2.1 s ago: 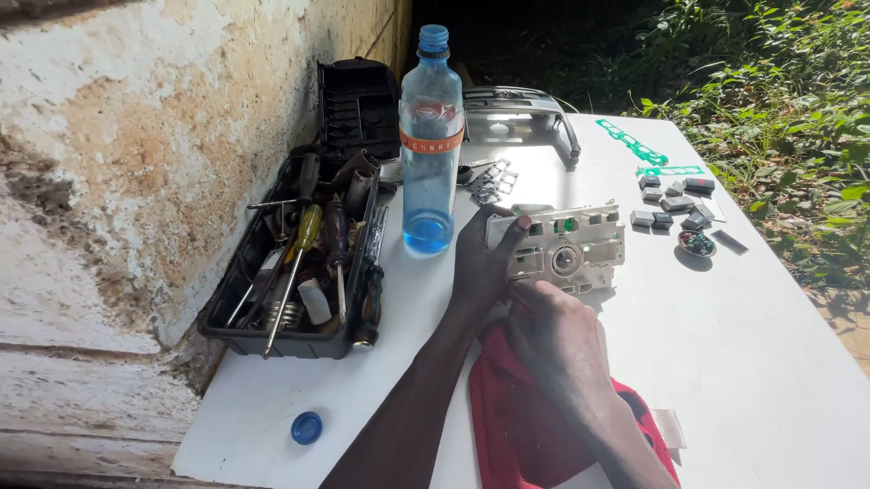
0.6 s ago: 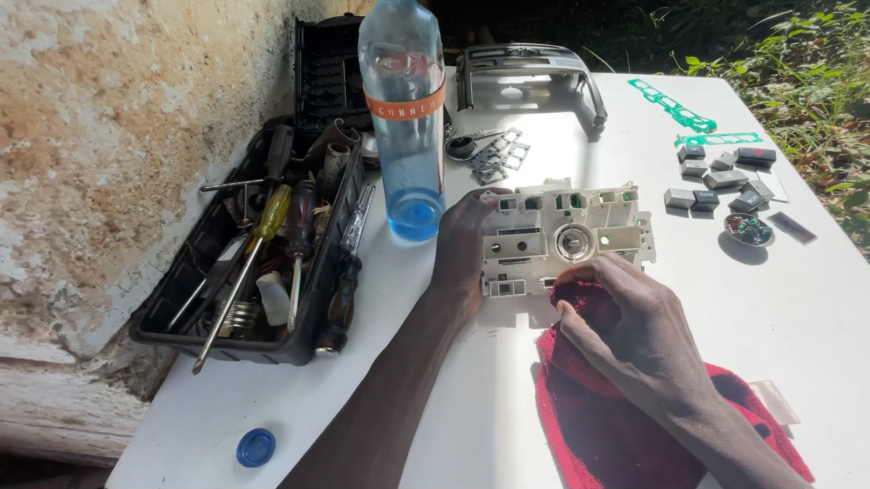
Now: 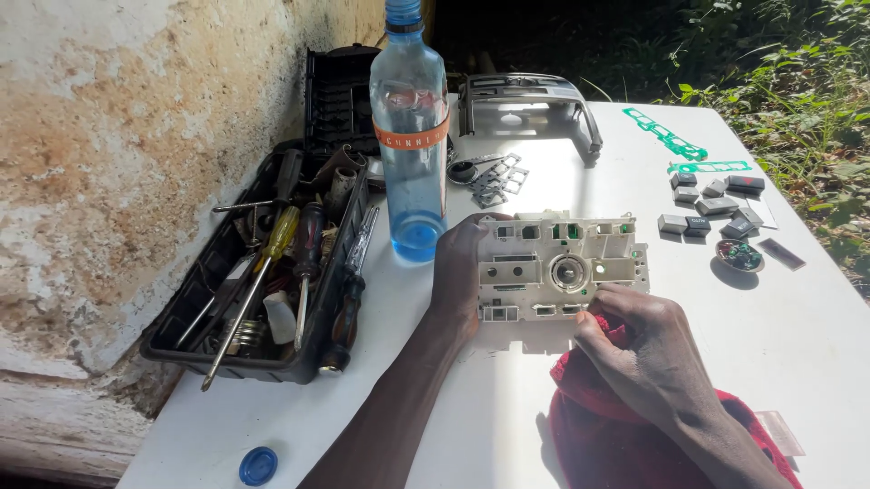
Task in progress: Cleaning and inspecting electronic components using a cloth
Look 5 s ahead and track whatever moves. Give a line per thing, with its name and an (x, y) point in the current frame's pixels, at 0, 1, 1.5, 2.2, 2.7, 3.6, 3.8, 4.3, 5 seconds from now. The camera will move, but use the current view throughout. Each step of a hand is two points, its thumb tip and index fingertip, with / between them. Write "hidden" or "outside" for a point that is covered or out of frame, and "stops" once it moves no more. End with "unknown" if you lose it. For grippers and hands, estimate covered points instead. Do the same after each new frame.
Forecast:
white plastic control panel with circuit board: (560, 269) (573, 275) (580, 278) (574, 284) (567, 286) (566, 287) (566, 288) (563, 280) (560, 281)
red cloth: (625, 421) (673, 382) (673, 389) (712, 424) (699, 450) (689, 430) (676, 405) (648, 338) (632, 364)
left hand: (487, 234)/(514, 224) (505, 227)/(517, 216) (576, 308)/(552, 219) (558, 325)/(555, 250) (561, 324)/(557, 254) (566, 320)/(545, 246) (566, 323)/(548, 248) (566, 329)/(558, 255) (576, 339)/(553, 248)
right hand: (587, 315)/(614, 346) (655, 272)/(677, 285) (652, 279)/(656, 286) (694, 326)/(674, 312) (637, 330)/(632, 324) (638, 310)/(627, 297) (637, 288)/(632, 274) (683, 226)/(684, 215) (605, 281)/(597, 252)

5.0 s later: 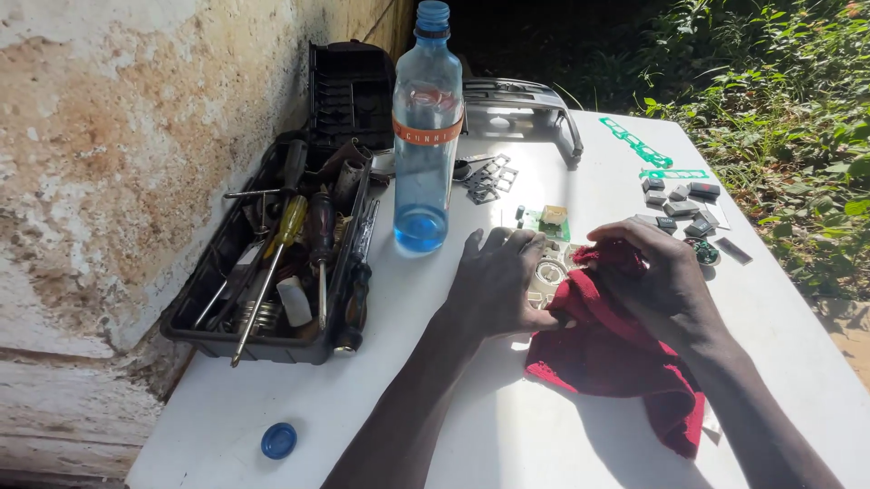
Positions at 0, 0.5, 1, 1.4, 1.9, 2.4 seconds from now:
white plastic control panel with circuit board: (551, 270) (538, 276) (539, 286) (540, 290) (568, 279) (582, 267)
red cloth: (614, 342) (617, 344) (623, 343) (617, 351) (691, 377) (679, 438)
left hand: (565, 322)/(543, 240) (557, 321)/(546, 235) (533, 307)/(545, 241) (523, 309)/(547, 265) (567, 316)/(554, 229) (572, 306)/(551, 230)
right hand: (592, 270)/(585, 243) (560, 243)/(569, 286) (553, 271)/(557, 282) (556, 273)/(546, 275) (727, 284)/(720, 263) (677, 343)/(661, 338)

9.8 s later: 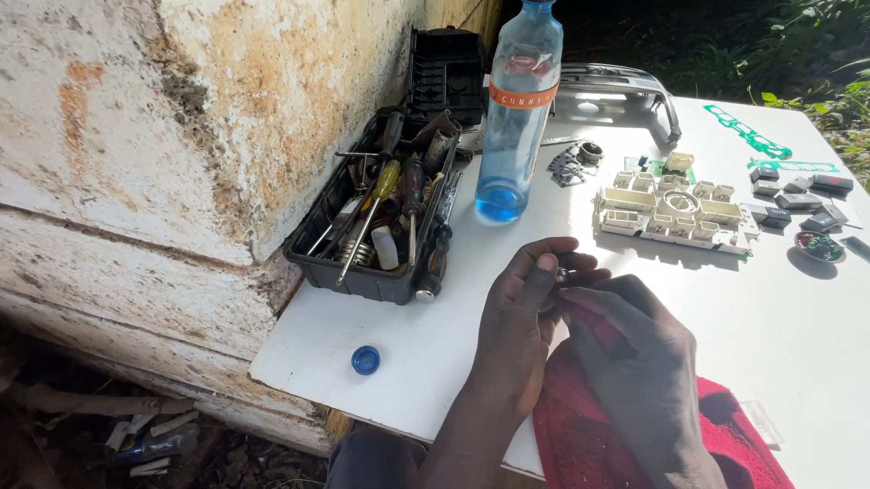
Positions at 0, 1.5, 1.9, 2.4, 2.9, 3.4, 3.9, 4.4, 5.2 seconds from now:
red cloth: (585, 421) (586, 403) (609, 449) (630, 461) (637, 439) (644, 465) (628, 481) outside outside
round chrome-rimmed dial ring: (557, 278) (578, 254) (580, 272) (592, 279) (595, 294) (576, 304) (593, 290) (550, 360) (547, 357)
left hand: (552, 257)/(574, 248) (559, 261)/(596, 241) (559, 260)/(595, 241) (572, 280)/(597, 257) (578, 277)/(604, 270) (557, 268)/(589, 333) (565, 262)/(587, 326) (515, 324)/(569, 370) (516, 324)/(560, 347)
right hand: (572, 318)/(561, 295) (580, 280)/(577, 262) (589, 294)/(577, 271) (594, 295)/(592, 278) (615, 293)/(615, 275) (589, 325)/(580, 314) (585, 338)/(574, 314) (576, 396)/(558, 369) (541, 390)/(526, 373)

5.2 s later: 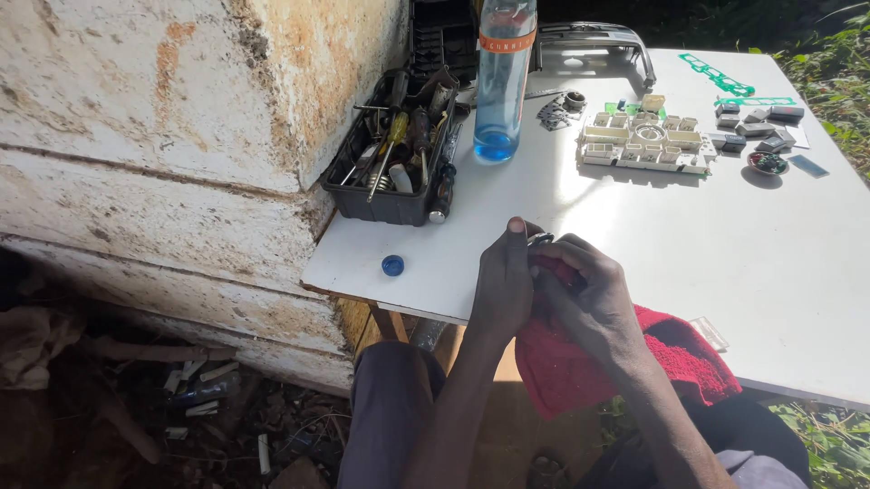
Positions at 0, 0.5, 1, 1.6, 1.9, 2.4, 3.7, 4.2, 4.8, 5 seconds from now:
red cloth: (571, 360) (572, 356) (546, 329) (464, 324) (453, 346) (434, 330) (359, 332) (361, 330) (348, 359) (344, 357)
round chrome-rimmed dial ring: (538, 243) (535, 232) (503, 243) (444, 257) (380, 286) (322, 271) (346, 273) (323, 259) (323, 278) (321, 276)
left hand: (512, 214)/(549, 239) (515, 208)/(543, 232) (477, 205)/(509, 240) (421, 260)/(470, 250) (345, 276)/(404, 278) (293, 256)/(353, 269) (312, 266)/(360, 270) (307, 258)/(345, 278) (293, 260)/(356, 265) (291, 260)/(344, 265)
right hand: (535, 269)/(522, 257) (536, 267)/(525, 253) (531, 239)/(529, 221) (454, 272)/(449, 258) (449, 263)/(443, 259) (405, 258)/(401, 264) (328, 262)/(324, 260) (335, 253)/(331, 253) (333, 290)/(326, 289) (327, 296)/(319, 293)

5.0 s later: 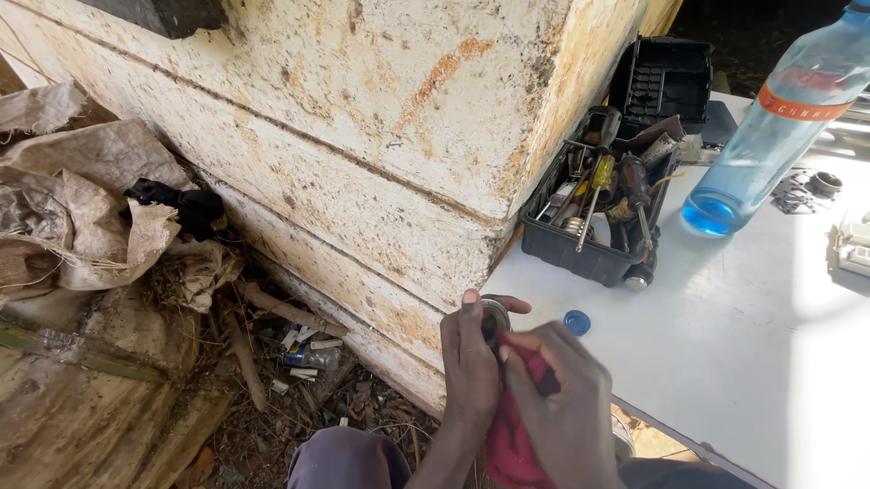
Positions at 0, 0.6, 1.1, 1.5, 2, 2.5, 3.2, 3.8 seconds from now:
red cloth: (514, 428) (515, 438) (508, 440) (501, 435) (511, 431) (504, 408) (488, 433) (489, 423)
round chrome-rimmed dial ring: (492, 319) (497, 320) (496, 317) (491, 316) (485, 337) (496, 320) (472, 326) (469, 337)
left hand: (469, 295)/(516, 314) (469, 305)/(524, 322) (478, 310)/(516, 308) (475, 312)/(524, 310) (450, 301)/(493, 350) (457, 300)/(528, 306) (443, 296)/(478, 302) (440, 296)/(481, 315)
right hand: (507, 351)/(498, 344) (512, 357)/(509, 349) (497, 355)/(493, 353) (488, 342)/(482, 336) (513, 326)/(511, 328) (490, 346)/(489, 327) (481, 349)/(475, 347) (489, 331)/(475, 319)

